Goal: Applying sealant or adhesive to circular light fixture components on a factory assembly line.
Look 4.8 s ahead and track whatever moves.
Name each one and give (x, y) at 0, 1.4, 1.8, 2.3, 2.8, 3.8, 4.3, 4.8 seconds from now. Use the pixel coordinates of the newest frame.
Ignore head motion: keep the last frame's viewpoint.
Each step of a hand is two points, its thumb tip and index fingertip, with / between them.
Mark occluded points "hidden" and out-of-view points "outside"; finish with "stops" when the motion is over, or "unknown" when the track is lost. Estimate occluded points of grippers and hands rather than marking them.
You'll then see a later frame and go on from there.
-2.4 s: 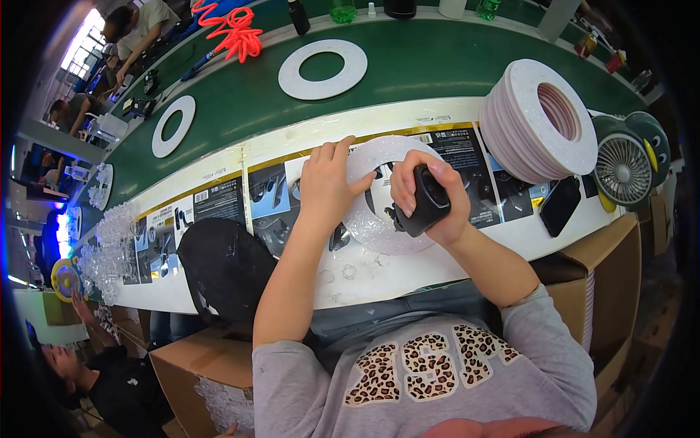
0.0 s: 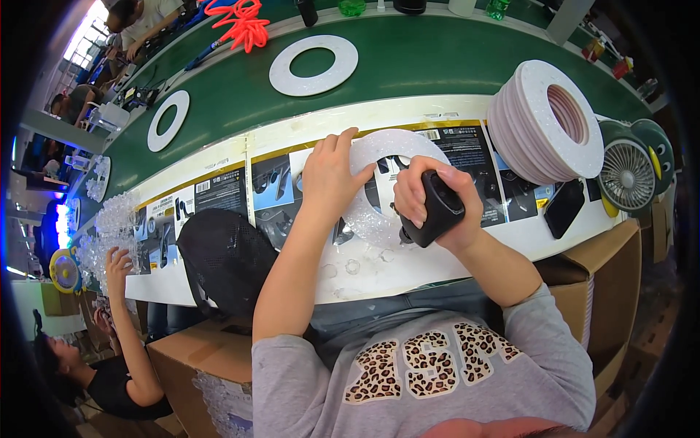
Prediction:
black glue bottle: (434, 208) (426, 209) (448, 185) (440, 194) (435, 195) (438, 200) (435, 200) (431, 202)
white glittery ring panel: hidden (398, 188) (402, 190) (416, 199) stops
right hand: (444, 165)/(425, 199) (425, 164)/(413, 199) (469, 132)/(451, 162) (461, 153)/(439, 180) (453, 154)/(433, 180) (448, 157)/(430, 188) (442, 157)/(425, 189) (433, 158)/(421, 192)

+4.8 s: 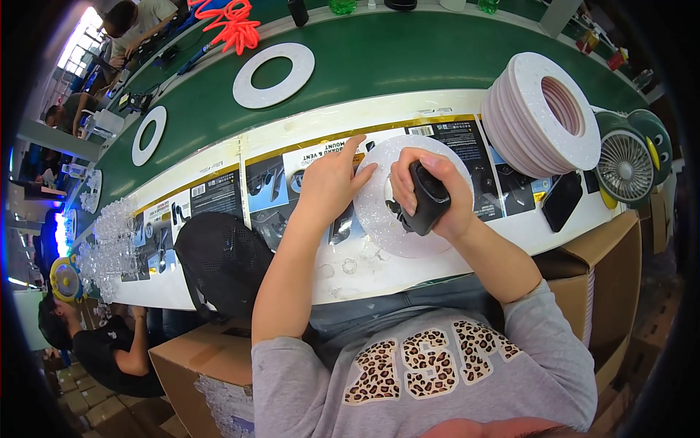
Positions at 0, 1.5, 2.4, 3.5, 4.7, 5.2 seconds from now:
black glue bottle: (424, 199) (417, 214) (418, 212) (444, 179) (450, 171) (445, 171)
white glittery ring panel: (412, 196) (414, 195) (413, 196) (413, 196) (372, 175) (372, 175)
left hand: (373, 171)/(360, 142) (374, 170)/(361, 141) (373, 169)/(362, 138) (363, 175)/(384, 162) (348, 157)/(354, 149) unknown
right hand: (425, 155)/(414, 190) (415, 172)/(403, 209) (432, 168)/(412, 201) (470, 123)/(457, 150) (478, 130)/(451, 147) (471, 130)/(446, 150)

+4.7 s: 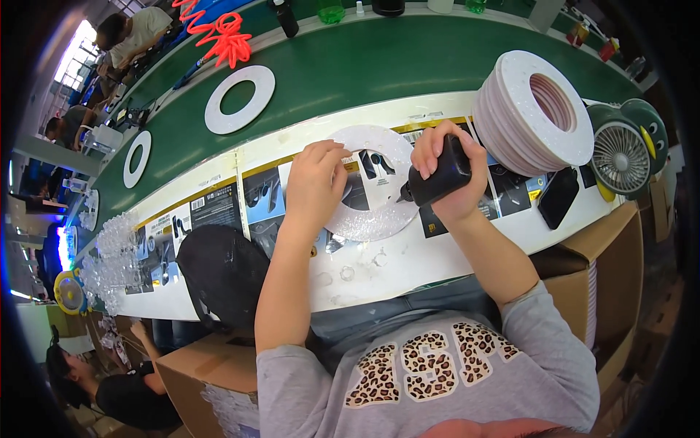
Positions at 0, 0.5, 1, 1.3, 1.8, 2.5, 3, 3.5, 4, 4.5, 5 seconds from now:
black glue bottle: (441, 175) (436, 175) (436, 175) (435, 174) (433, 185) (432, 183) (430, 181) (431, 188) (429, 196) stops
white glittery ring panel: (366, 183) (366, 183) (366, 183) (367, 182) (364, 183) (365, 182) (365, 182) (364, 183) (377, 194) stops
right hand: (466, 133)/(441, 152) (460, 133)/(436, 155) (459, 134)/(435, 154) (458, 132)/(435, 152) (446, 138)/(428, 166) (441, 140)/(424, 165) (439, 135)/(422, 163) (454, 142)/(433, 168) (446, 148)/(428, 178) unknown

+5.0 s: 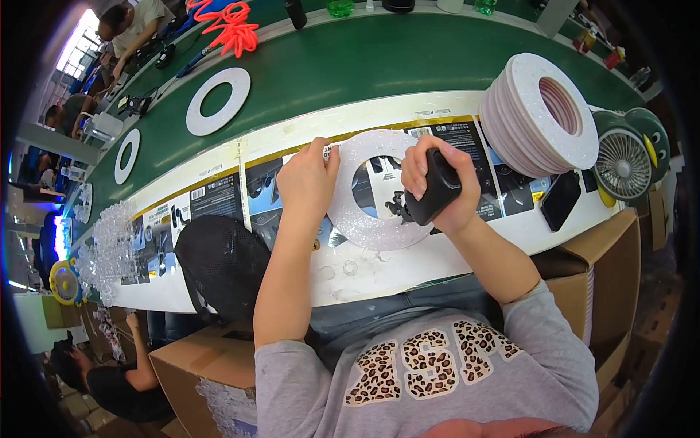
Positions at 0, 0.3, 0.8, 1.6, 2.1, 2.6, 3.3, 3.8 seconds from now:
black glue bottle: (434, 188) (440, 191) (429, 202) (445, 166) (432, 117) (432, 111) (424, 112) (421, 115)
white glittery ring panel: (382, 188) (383, 188) (382, 189) (377, 187) (362, 182) (347, 150) (349, 54) (349, 54)
right hand: (448, 144)/(429, 172) (451, 141)/(435, 174) (423, 156)/(415, 191) (449, 109)/(442, 137) (462, 90)/(440, 92) (464, 92)/(435, 93) (456, 96)/(433, 92) (453, 98)/(428, 97)

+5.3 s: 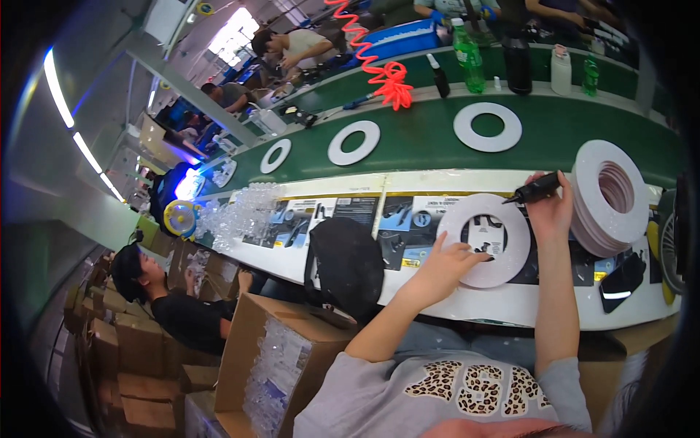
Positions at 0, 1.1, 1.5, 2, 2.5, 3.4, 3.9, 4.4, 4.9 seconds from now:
black glue bottle: (536, 188) (530, 200) (532, 219) (519, 227) (523, 225) (531, 222) (532, 219) stops
white glittery ring panel: (483, 239) (471, 256) (468, 261) stops
white glittery ring panel: (483, 241) (471, 256) stops
left hand: (457, 278)/(483, 255) (468, 232)/(472, 199) (472, 240)/(482, 207) unknown
right hand: (559, 172)/(547, 173) (555, 176)/(546, 180) (561, 182)/(537, 192) (535, 196)/(520, 209) unknown

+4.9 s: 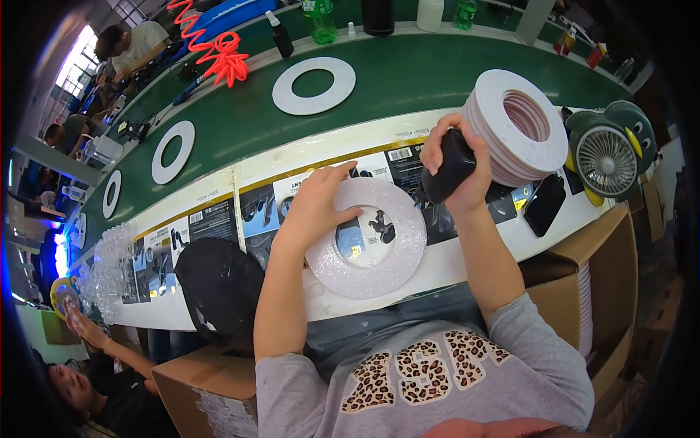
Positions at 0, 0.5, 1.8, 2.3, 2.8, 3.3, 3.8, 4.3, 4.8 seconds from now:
black glue bottle: (447, 169) (436, 179) (427, 188) (427, 186) (447, 173) stops
white glittery ring panel: (365, 237) (371, 243) hidden (370, 243) (370, 242) (369, 242) (369, 243) (369, 243) (381, 242)
left hand: (358, 209)/(355, 165) (369, 216)/(373, 175) unknown
right hand: (468, 126)/(444, 141) (459, 134)/(437, 160) (446, 148)/(426, 174) (448, 145)/(428, 171) (469, 128)/(449, 153) (461, 128)/(442, 156) (462, 128)/(444, 154) (462, 127)/(444, 151) (474, 133)/(455, 153)

